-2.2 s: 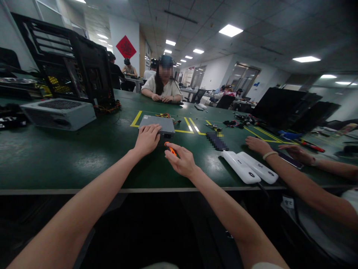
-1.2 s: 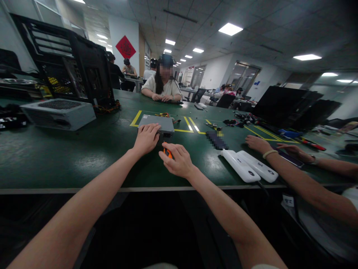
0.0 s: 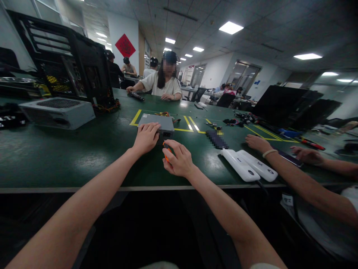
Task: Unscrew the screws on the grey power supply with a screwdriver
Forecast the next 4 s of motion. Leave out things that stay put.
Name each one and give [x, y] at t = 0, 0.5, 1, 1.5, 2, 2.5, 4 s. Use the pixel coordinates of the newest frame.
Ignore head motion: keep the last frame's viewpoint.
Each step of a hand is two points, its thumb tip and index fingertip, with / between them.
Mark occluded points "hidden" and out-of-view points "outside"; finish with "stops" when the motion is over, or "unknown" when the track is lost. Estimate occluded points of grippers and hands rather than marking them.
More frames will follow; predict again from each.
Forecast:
right hand: [164, 158]/[162, 151] [164, 162]/[159, 153] [162, 165]/[161, 155] [162, 162]/[160, 156] [160, 164]/[161, 161] [160, 163]/[161, 158] [160, 167]/[157, 155]

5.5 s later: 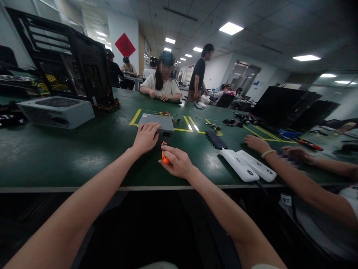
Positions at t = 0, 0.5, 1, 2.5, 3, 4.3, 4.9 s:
orange and black screwdriver: [164, 149] [164, 149] [165, 148] [165, 148] [165, 148] [171, 144] [166, 138]
right hand: [161, 163]/[160, 155] [162, 162]/[161, 152] [162, 162]/[159, 152] [163, 164]/[158, 154] [164, 160]/[158, 154] [169, 152]/[166, 149] [166, 142]/[165, 139]

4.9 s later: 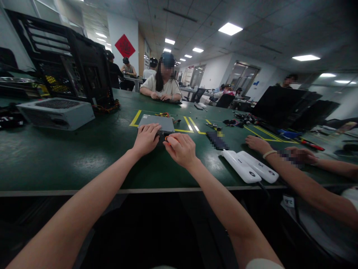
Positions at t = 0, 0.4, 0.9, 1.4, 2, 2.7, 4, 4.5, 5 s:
orange and black screwdriver: [167, 140] [169, 140] [169, 141] [170, 141] [169, 141] [170, 142] [168, 143] [169, 146] [166, 147]
right hand: [167, 144]/[166, 141] [167, 143]/[168, 139] [170, 145]/[168, 137] [170, 146]/[167, 137] [169, 146]/[168, 139] [170, 145]/[169, 136] [166, 149]/[163, 144] [165, 152]/[161, 149] [162, 155]/[159, 151]

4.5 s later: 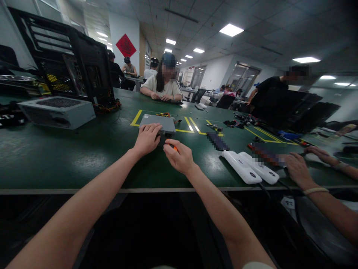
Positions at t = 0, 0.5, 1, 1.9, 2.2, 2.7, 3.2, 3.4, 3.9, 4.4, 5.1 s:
right hand: [166, 152]/[163, 148] [164, 154]/[161, 150] [161, 157]/[160, 151] [161, 160]/[160, 152] [164, 160]/[159, 149] [163, 160]/[160, 150] [167, 152]/[166, 146] [167, 151]/[163, 145] [169, 147]/[167, 142] stops

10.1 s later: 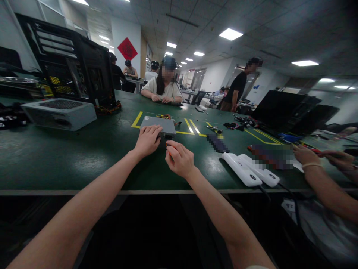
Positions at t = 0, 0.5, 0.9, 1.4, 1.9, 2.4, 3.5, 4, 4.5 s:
orange and black screwdriver: [169, 146] [164, 150] [166, 149] [166, 151] [167, 149] [167, 151] [167, 152] [170, 154] [167, 156]
right hand: [168, 153]/[165, 150] [161, 158]/[158, 155] [161, 159]/[159, 152] [164, 162]/[156, 155] [167, 159]/[163, 152] [166, 156]/[166, 148] [164, 156]/[163, 150] [167, 156]/[168, 152] [163, 158]/[164, 153]

